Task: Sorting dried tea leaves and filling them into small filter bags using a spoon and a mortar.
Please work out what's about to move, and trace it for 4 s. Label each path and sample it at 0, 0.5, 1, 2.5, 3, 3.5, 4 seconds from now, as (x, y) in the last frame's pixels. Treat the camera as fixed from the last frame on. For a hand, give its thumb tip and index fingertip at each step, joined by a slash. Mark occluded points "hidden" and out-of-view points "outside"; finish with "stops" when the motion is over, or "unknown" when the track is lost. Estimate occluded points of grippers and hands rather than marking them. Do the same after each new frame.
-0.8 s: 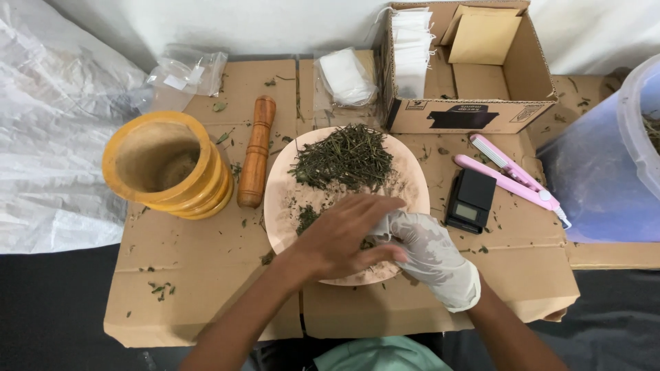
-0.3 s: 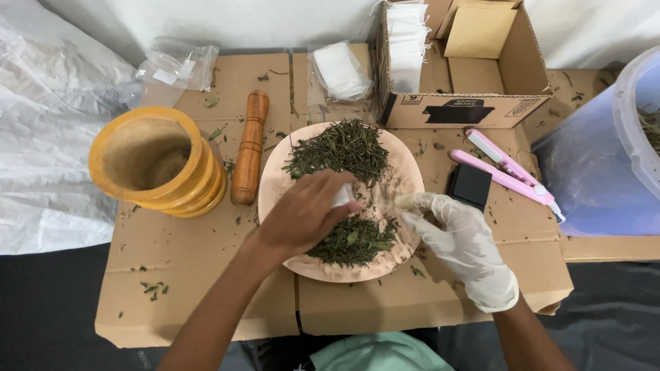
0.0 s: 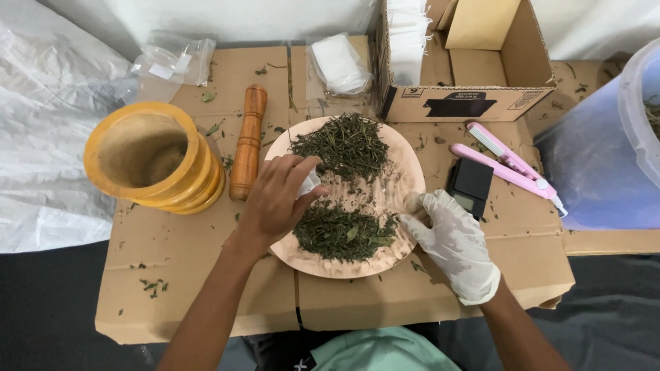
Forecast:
small white filter bag: (308, 182) (307, 188) (301, 187) (317, 197) (323, 198) (329, 205) (326, 199)
clear plastic spoon: (397, 198) (365, 168) (369, 162) (407, 160) (400, 161) (380, 179) (350, 182)
left hand: (325, 194)/(320, 160) (325, 197)/(314, 165) (318, 193)/(306, 166) (341, 222)/(326, 174) (346, 225)/(332, 174) (352, 228)/(341, 178) (348, 221)/(337, 178)
right hand: (404, 221)/(411, 211) (374, 194)/(379, 186) (400, 198)/(378, 170) (405, 151)/(400, 164) (391, 138)/(382, 152) (387, 163)/(380, 168) (355, 169)/(353, 171)

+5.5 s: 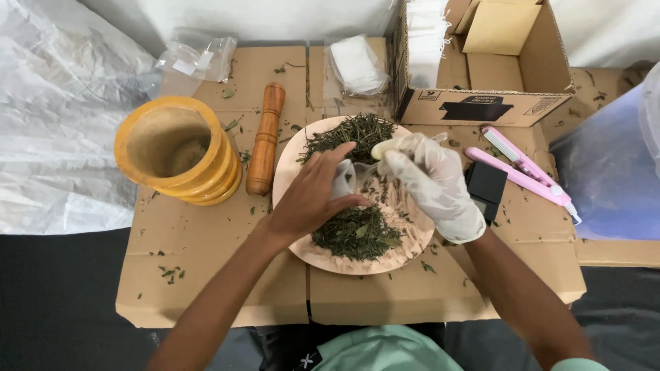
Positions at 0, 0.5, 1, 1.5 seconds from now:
left hand: (369, 207)/(354, 146) (364, 198)/(358, 148) (361, 196)/(357, 152) (362, 192)/(356, 156)
right hand: (388, 148)/(378, 153) (395, 158)/(383, 157) (392, 165)/(384, 168) (402, 181)/(392, 163)

